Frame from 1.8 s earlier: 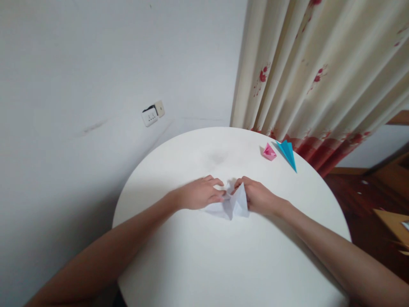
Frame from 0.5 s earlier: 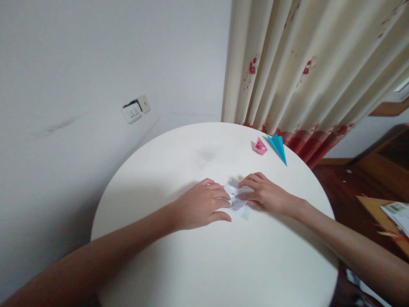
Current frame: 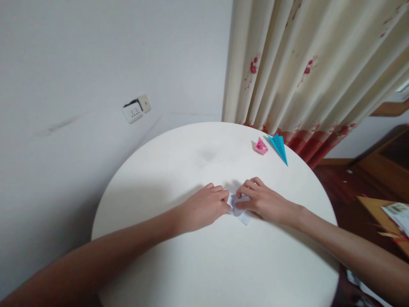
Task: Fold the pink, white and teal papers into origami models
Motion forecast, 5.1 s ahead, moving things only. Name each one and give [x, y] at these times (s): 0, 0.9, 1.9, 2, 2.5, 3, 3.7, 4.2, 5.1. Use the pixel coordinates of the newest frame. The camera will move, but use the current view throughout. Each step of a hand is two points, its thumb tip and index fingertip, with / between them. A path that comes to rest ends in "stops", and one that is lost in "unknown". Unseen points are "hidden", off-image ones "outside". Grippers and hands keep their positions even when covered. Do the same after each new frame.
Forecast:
white origami paper: [237, 206] [237, 207] [233, 203] [233, 203] [232, 204] [241, 213] [238, 211] [235, 208] [226, 191]
left hand: [225, 210]/[226, 214] [224, 205]/[217, 210] [219, 215]/[213, 213] [218, 214]/[213, 209] [220, 213]/[236, 189] [219, 209]/[226, 212] [229, 203]/[232, 204] [230, 200]/[228, 201] [221, 179]/[222, 185]
right hand: [242, 207]/[236, 209] [242, 203]/[248, 207] [239, 225]/[233, 221] [240, 229]/[233, 224] [241, 232]/[235, 228] [248, 197]/[242, 196] [238, 208]/[238, 212] [237, 203]/[235, 207] [234, 167]/[230, 184]

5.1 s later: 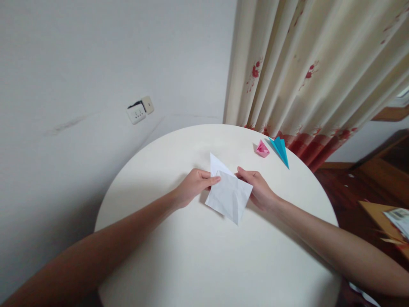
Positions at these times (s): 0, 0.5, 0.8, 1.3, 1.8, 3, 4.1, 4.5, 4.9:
white origami paper: [228, 191] [220, 212] [221, 216] [222, 198] [226, 194] [222, 183] [228, 178] [227, 183] [225, 188]
left hand: [224, 179]/[224, 185] [224, 181]/[225, 184] [214, 168]/[217, 170] [225, 191]/[223, 195] [215, 209]/[226, 182] [219, 176]/[215, 187] [221, 180]/[216, 182] unknown
right hand: [236, 168]/[232, 185] [223, 196]/[228, 203] [224, 199]/[231, 205] [225, 190]/[232, 195] [231, 184]/[237, 192] [231, 184]/[223, 174] [230, 179]/[229, 188] [230, 180]/[226, 172] [229, 181]/[228, 167]

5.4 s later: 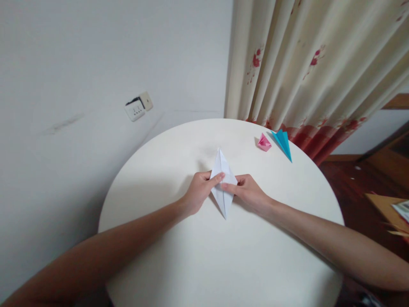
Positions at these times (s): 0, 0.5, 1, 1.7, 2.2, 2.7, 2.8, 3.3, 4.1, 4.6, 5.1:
white origami paper: [223, 182] [224, 198] [222, 182] [226, 181] [227, 177] [226, 179] [225, 179] [226, 179] [233, 173] [224, 175] [220, 174]
left hand: [226, 176]/[227, 181] [214, 162]/[215, 172] [226, 175]/[226, 181] [229, 180]/[228, 181] [224, 177]/[214, 175] [225, 176]/[215, 178] [224, 176]/[216, 177] [224, 177]/[218, 182] [224, 177]/[222, 171] [224, 174]/[225, 179] [225, 174]/[225, 178]
right hand: [222, 185]/[220, 190] [219, 202]/[222, 203] [232, 170]/[226, 189] [226, 180]/[225, 190] [229, 176]/[228, 185] [227, 177]/[226, 187] [227, 177]/[226, 186] [226, 177]/[226, 186] [230, 175]/[228, 177] [228, 175]/[228, 177] [233, 172]/[233, 170]

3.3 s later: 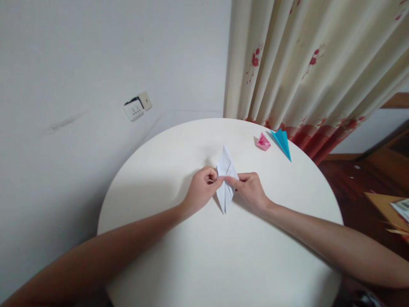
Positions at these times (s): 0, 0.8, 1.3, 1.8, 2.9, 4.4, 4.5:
white origami paper: [226, 179] [232, 173] [223, 174] [219, 174] [222, 180] stops
left hand: [224, 177]/[218, 182] [224, 177]/[222, 171] [224, 174]/[224, 178] [225, 174]/[225, 178] [227, 179]/[231, 183] stops
right hand: [225, 177]/[225, 186] [229, 175]/[228, 177] [227, 175]/[228, 177] [233, 172]/[232, 170] [231, 174]/[231, 181] [222, 181]/[221, 194] [222, 183]/[222, 198]

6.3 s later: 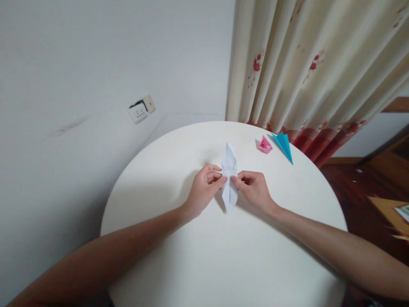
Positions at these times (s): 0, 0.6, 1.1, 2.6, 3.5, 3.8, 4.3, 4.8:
left hand: [228, 178]/[223, 174] [228, 178]/[222, 176] [228, 179]/[223, 181] [225, 179]/[226, 182] [228, 175]/[232, 175] [227, 176]/[234, 177] [230, 180]/[227, 173] [228, 178]/[227, 179]
right hand: [231, 177]/[236, 189] [231, 178]/[233, 189] [230, 178]/[230, 189] [230, 181]/[229, 190] [236, 171]/[233, 177] [237, 170]/[231, 180] [231, 180]/[235, 185] [231, 177]/[238, 181]

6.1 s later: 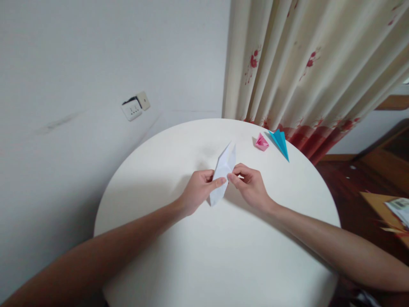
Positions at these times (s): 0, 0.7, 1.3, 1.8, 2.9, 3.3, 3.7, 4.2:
white origami paper: [222, 175] [225, 189] [226, 192] [224, 188] [224, 183] stops
left hand: [228, 178]/[225, 181] [233, 188]/[234, 197] [233, 191]/[234, 201] [231, 188]/[232, 196] [226, 178]/[222, 172] [221, 176]/[223, 174] [220, 180]/[225, 171] [224, 182]/[226, 171]
right hand: [228, 174]/[230, 180] [238, 162]/[241, 172] [242, 159]/[244, 161] [243, 162]/[243, 166] [228, 174]/[234, 182] [230, 175]/[227, 174] [233, 180]/[226, 170] [234, 182]/[226, 170]

